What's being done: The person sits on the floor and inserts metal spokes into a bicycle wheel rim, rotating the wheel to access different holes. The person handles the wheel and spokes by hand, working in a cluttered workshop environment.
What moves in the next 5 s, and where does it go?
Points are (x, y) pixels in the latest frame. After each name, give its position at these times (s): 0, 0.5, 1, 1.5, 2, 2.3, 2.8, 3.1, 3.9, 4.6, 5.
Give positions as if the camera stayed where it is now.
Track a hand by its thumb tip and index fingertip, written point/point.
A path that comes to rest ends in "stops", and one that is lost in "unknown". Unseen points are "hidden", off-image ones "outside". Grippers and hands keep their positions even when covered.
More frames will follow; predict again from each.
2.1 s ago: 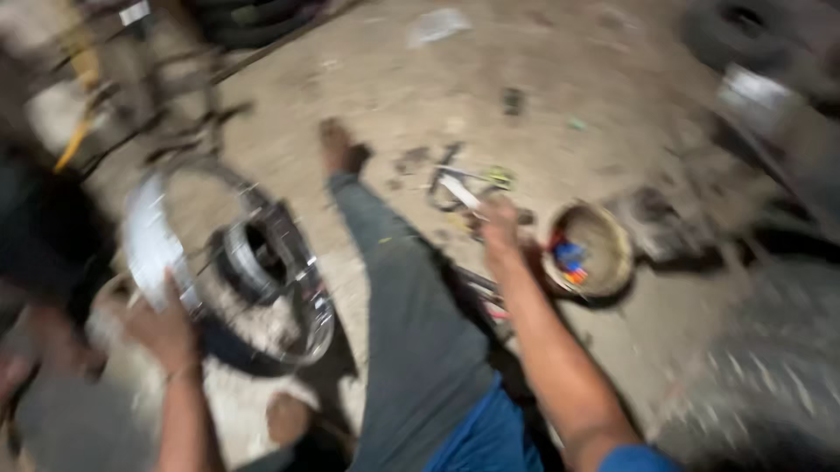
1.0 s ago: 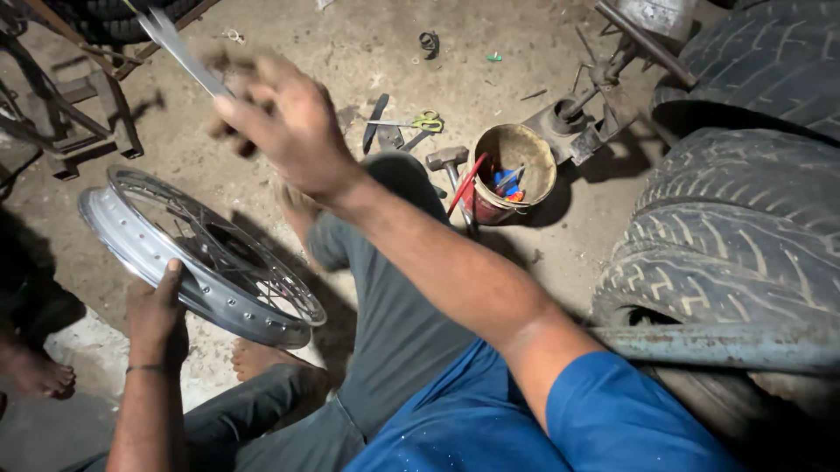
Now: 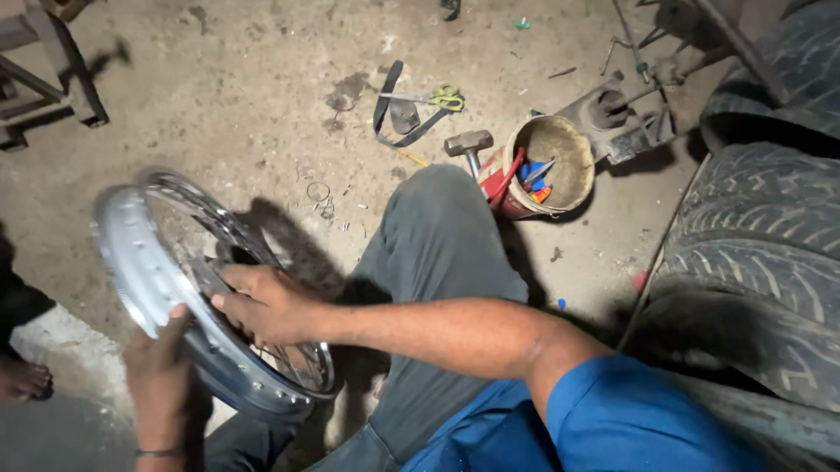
silver spoked wheel rim: (215, 294) (221, 289) (226, 281) (222, 267) (230, 258) (229, 261) (233, 258) (232, 258) (227, 266) stops
flat metal spoke wrench: (213, 278) (263, 247) (264, 245) (260, 229) (275, 241) (285, 244) (268, 231) hidden hidden hidden (298, 268)
left hand: (179, 312)/(192, 308) (205, 279)/(200, 271) (219, 267)/(239, 275) (214, 232)/(238, 235) (231, 225)/(246, 226) (229, 233)/(250, 239) (235, 230)/(257, 231) (233, 229)/(250, 230) (238, 253)/(246, 259) (235, 257)/(240, 257) (231, 255)/(239, 252)
right hand: (216, 296)/(216, 291) (265, 245)/(253, 245) (261, 248)/(252, 251) (259, 224)/(246, 226) (264, 233)/(264, 239) (275, 236)/(268, 237) (247, 212)/(248, 225) (243, 199)/(254, 218) (276, 228)/(283, 236) (225, 223)/(219, 224) (281, 250)/(287, 249)

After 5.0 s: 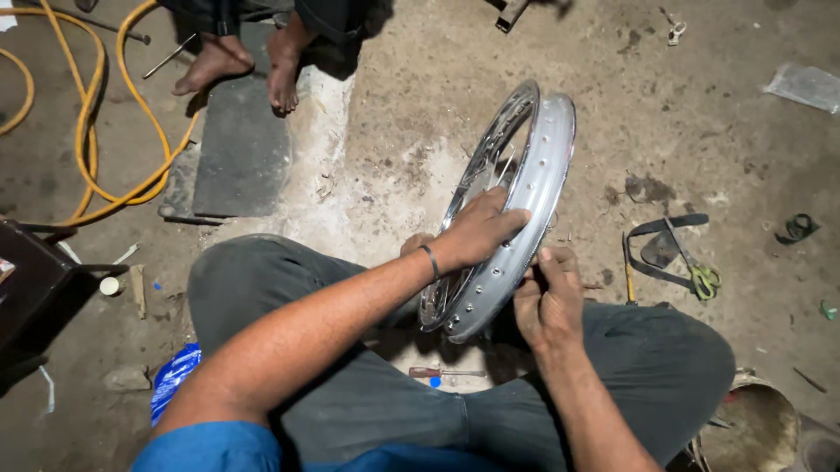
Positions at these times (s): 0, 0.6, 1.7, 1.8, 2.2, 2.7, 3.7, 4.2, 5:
left hand: (525, 214)/(515, 212) (525, 209)/(510, 210) (525, 209)/(507, 213) (524, 207)/(508, 211) (529, 213)/(531, 212) (531, 211)/(514, 209) (535, 200)/(515, 203) stops
right hand: (549, 250)/(552, 254) (546, 179)/(537, 179) (547, 195)/(541, 185) (560, 219)/(554, 226) (565, 220)/(566, 219) (563, 225)/(564, 227) (551, 240)/(552, 244) (553, 178)/(545, 173) (577, 208)/(567, 207)

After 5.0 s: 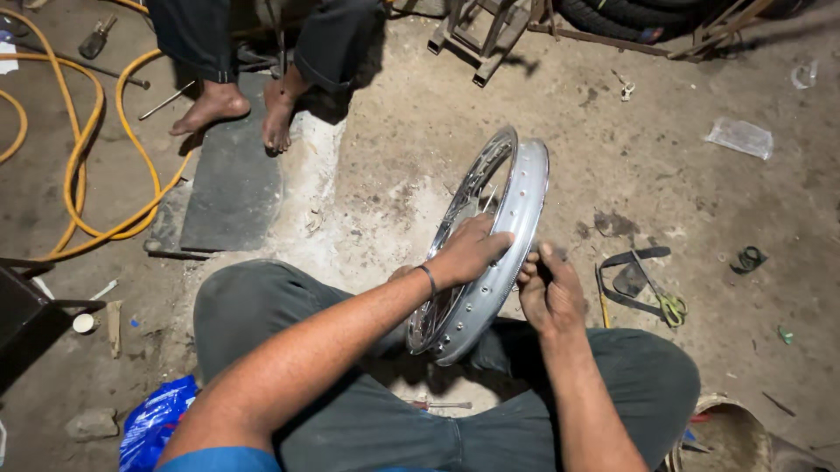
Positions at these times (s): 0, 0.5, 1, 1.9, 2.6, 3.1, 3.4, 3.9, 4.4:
left hand: (507, 236)/(502, 238) (500, 239)/(501, 245) (504, 248)/(496, 237) (508, 239)/(501, 236) (507, 245)/(506, 237) (500, 233)/(503, 230) (507, 244)/(506, 234) (487, 247)/(507, 232) (473, 238)/(480, 236)
right hand: (546, 241)/(538, 240) (520, 228)/(519, 225) (536, 271)/(540, 277) (534, 264)/(537, 264) (524, 214)/(513, 212) (528, 259)/(531, 262) (525, 224)/(520, 223) (524, 229)/(533, 219) (464, 310)/(464, 302)

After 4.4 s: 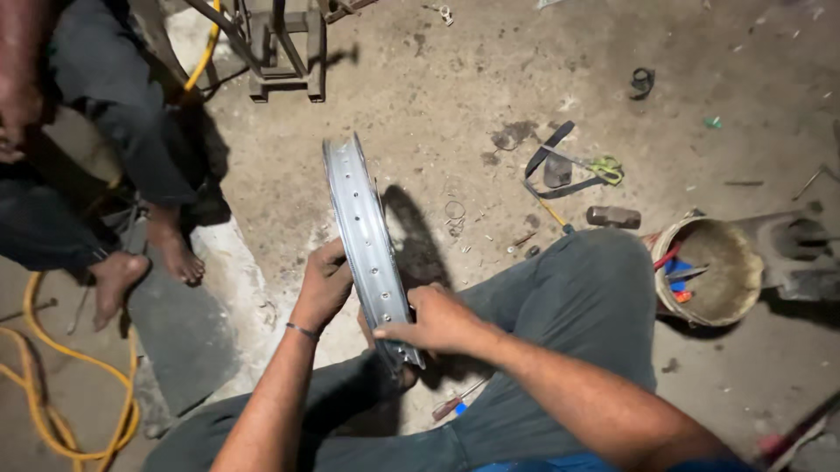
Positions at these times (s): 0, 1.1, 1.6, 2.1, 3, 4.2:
silver spoked wheel rim: (371, 253) (372, 289) (371, 290) (372, 287) (369, 295) (372, 289)
left hand: (364, 255)/(370, 248) (346, 276)/(359, 277) (362, 270)/(365, 262) (364, 261)/(369, 252) (359, 257)/(362, 240) (341, 268)/(345, 250)
right hand: (387, 326)/(388, 316) (365, 344)/(368, 340) (374, 341)/(372, 333) (377, 340)/(375, 336) (354, 252)/(356, 239) (345, 257)/(339, 244)

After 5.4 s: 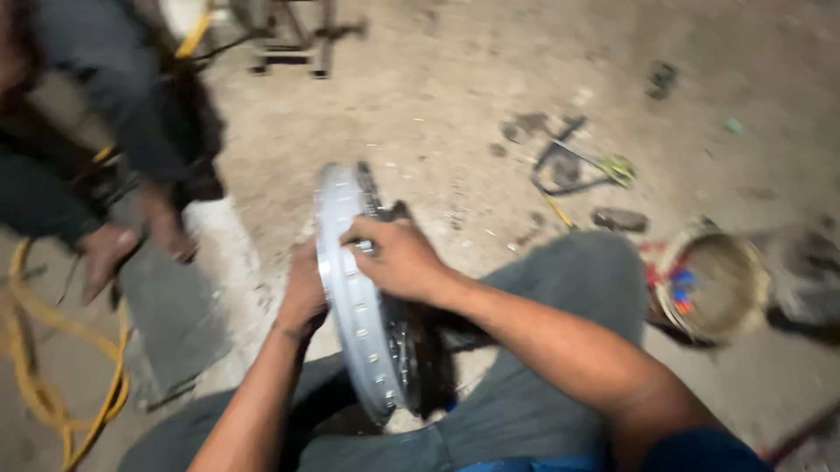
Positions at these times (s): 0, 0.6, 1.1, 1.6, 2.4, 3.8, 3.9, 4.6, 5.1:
silver spoked wheel rim: (366, 292) (368, 293) (368, 293) (379, 288) (372, 284) (368, 288) (369, 285) (365, 280) (343, 271)
left hand: (352, 258)/(354, 238) (358, 243)/(360, 225) (367, 244)/(375, 230) (373, 226)/(370, 205) (380, 237)/(379, 210) (376, 237)/(377, 214) (378, 235)/(379, 217) (335, 234)/(347, 256) (327, 228)/(333, 244)
right hand: (352, 251)/(345, 239) (359, 241)/(348, 233) (359, 240)/(349, 234) (368, 228)/(359, 214) (373, 227)/(370, 219) (357, 232)/(357, 220) (358, 232)/(359, 220) (442, 209)/(446, 202) (394, 171)/(405, 178)

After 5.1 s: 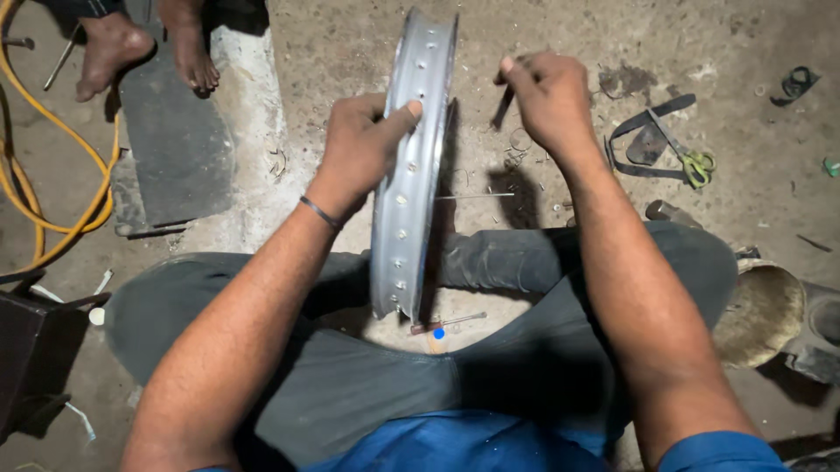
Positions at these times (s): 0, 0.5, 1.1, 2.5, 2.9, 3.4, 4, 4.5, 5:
flat metal spoke wrench: (505, 102) (486, 91) (488, 73) (470, 138) (501, 65) hidden hidden (495, 81) hidden
left hand: (416, 110)/(410, 131) (416, 106)/(411, 126) (428, 98)/(431, 106) (426, 99)/(431, 115) (435, 101)/(434, 109) (432, 100)/(437, 115) (431, 98)/(431, 112) stops
right hand: (505, 69)/(510, 84) (471, 92)/(460, 99) (473, 73)/(473, 71) (459, 144)/(459, 150) (473, 80)/(474, 79) (441, 167)/(435, 172) (462, 151)/(457, 151) (481, 87)/(482, 87) (475, 101)/(473, 104)

